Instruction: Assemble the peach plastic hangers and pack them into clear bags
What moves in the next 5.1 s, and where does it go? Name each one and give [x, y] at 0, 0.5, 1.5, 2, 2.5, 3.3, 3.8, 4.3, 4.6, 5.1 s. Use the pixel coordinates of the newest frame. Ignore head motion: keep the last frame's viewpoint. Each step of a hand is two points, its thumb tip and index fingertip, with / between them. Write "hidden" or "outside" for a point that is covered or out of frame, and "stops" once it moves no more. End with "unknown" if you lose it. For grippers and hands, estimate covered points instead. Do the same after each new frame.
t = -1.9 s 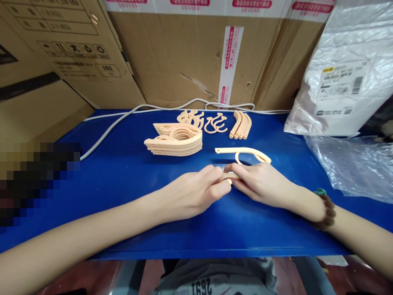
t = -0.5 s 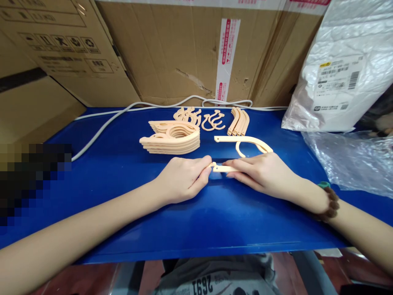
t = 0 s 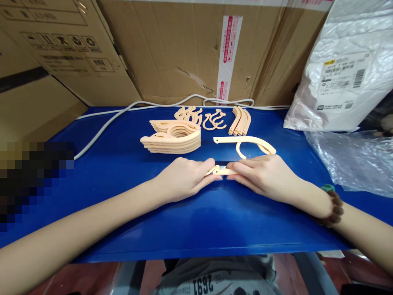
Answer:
small peach hanger extension arm: [211, 170] [211, 171] [211, 174] [211, 176] [210, 176] [207, 178] [208, 177] [206, 174] [206, 174] [196, 174]
left hand: [219, 175]/[206, 174] [219, 176]/[203, 172] [217, 176]/[201, 174] [217, 178]/[203, 174] [214, 175]/[201, 176] [214, 176]/[201, 178] [216, 175]/[203, 178] [213, 171]/[202, 173] [213, 170]/[202, 173] [208, 177]/[201, 178]
right hand: [231, 177]/[231, 171] [229, 177]/[236, 175] [230, 179]/[234, 181] [230, 179]/[235, 180] [229, 180]/[238, 179] [229, 180]/[236, 179] [230, 177]/[235, 177] [234, 172]/[234, 167] [245, 149]/[246, 152] [244, 147]/[242, 149]

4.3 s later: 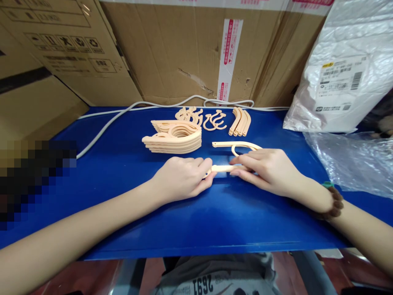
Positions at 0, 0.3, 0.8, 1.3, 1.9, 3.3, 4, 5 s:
peach plastic folding hanger: [241, 152] [241, 154] [241, 151] [241, 160] [242, 160] [240, 158] [235, 169] [217, 173]
small peach hanger extension arm: [206, 174] [207, 173] [196, 173] [187, 173] [223, 163] [231, 172] [219, 167] hidden
left hand: [214, 170]/[202, 173] [213, 170]/[203, 172] [209, 176]/[202, 177] [207, 197]/[207, 197] [213, 178]/[214, 183] [215, 173]/[215, 168] [212, 170]/[214, 168] [214, 172]/[220, 170]
right hand: [234, 171]/[234, 167] [245, 149]/[246, 152] [244, 147]/[242, 149] [243, 151]/[238, 149] [242, 152]/[242, 149] [242, 154]/[241, 153] [235, 169]/[233, 167] [225, 184]/[225, 176]

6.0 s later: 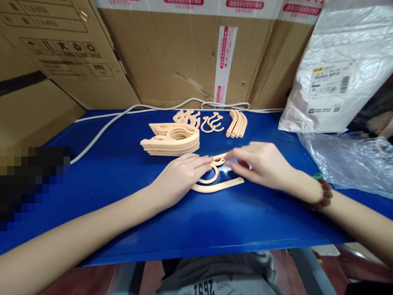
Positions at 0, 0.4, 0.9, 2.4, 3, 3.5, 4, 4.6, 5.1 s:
peach plastic folding hanger: [213, 174] [211, 173] [211, 171] [217, 173] [214, 171] [213, 164] stops
small peach hanger extension arm: [179, 116] [179, 116] [178, 115] [258, 151] [240, 152] [241, 162] [243, 163] [243, 164] [242, 167]
left hand: [206, 168]/[212, 167] [207, 168]/[211, 169] [208, 169]/[212, 172] [231, 194]/[227, 172] [222, 185]/[222, 184] [221, 175]/[221, 176] [221, 176]/[221, 174] stops
right hand: [227, 163]/[227, 161] [200, 116]/[198, 115] [178, 114]/[177, 112] [249, 138]/[242, 131] [243, 151]/[233, 151] [240, 163]/[249, 176] [238, 170]/[238, 177] [239, 171]/[238, 176] [240, 173]/[238, 169]

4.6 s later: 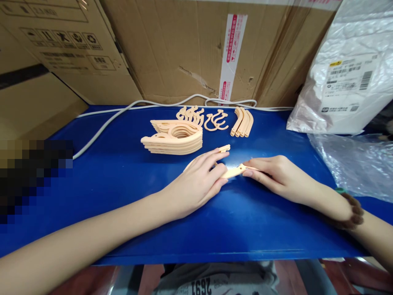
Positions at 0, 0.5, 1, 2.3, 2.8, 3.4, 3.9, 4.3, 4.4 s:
peach plastic folding hanger: [216, 166] [217, 167] [216, 168] [219, 173] [220, 174] [222, 182] stops
small peach hanger extension arm: [251, 168] [249, 171] [249, 173] [256, 184] [257, 187] [262, 204] [254, 183] [244, 179] [244, 179]
left hand: [226, 179]/[225, 178] [226, 181]/[224, 179] [226, 182]/[225, 180] [227, 191]/[227, 190] [227, 193]/[228, 191] [224, 186]/[227, 187] [223, 178]/[226, 165] stops
right hand: [245, 174]/[243, 179] [246, 176]/[243, 172] [247, 178]/[245, 172] [242, 189]/[260, 186] [242, 190]/[260, 188] [245, 207]/[263, 204] [239, 241]/[254, 210] [235, 236]/[245, 211] [235, 234]/[244, 211]

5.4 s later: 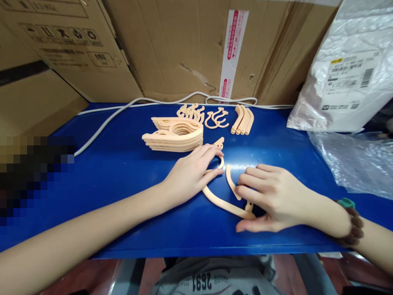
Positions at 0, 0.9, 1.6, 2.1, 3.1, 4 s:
peach plastic folding hanger: [219, 180] [219, 170] [221, 174] [233, 180] [236, 167] [237, 162]
small peach hanger extension arm: [236, 189] [225, 178] [221, 183] [240, 186] hidden hidden
left hand: [223, 169]/[223, 159] [223, 175]/[228, 161] [211, 164]/[228, 164] [214, 175]/[232, 164] [226, 182]/[235, 149] [223, 177]/[241, 145]
right hand: [235, 228]/[241, 198] [243, 182]/[237, 185] [246, 173]/[242, 174] [244, 178]/[244, 166] [252, 162]/[255, 170] [264, 143]/[255, 162]

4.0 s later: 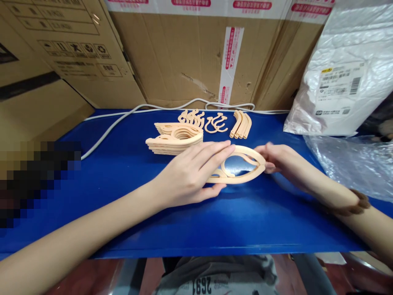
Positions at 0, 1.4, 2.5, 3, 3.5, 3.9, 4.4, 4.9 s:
peach plastic folding hanger: [235, 165] [177, 132] stops
left hand: [221, 178]/[237, 149] [175, 140]/[179, 119] [160, 145]/[166, 111] [161, 142]/[165, 110] [158, 122]/[163, 115] [163, 126]/[163, 125] [162, 128]/[163, 121] [162, 127]/[164, 118]
right hand: [258, 146]/[251, 165] [243, 170]/[238, 164] stops

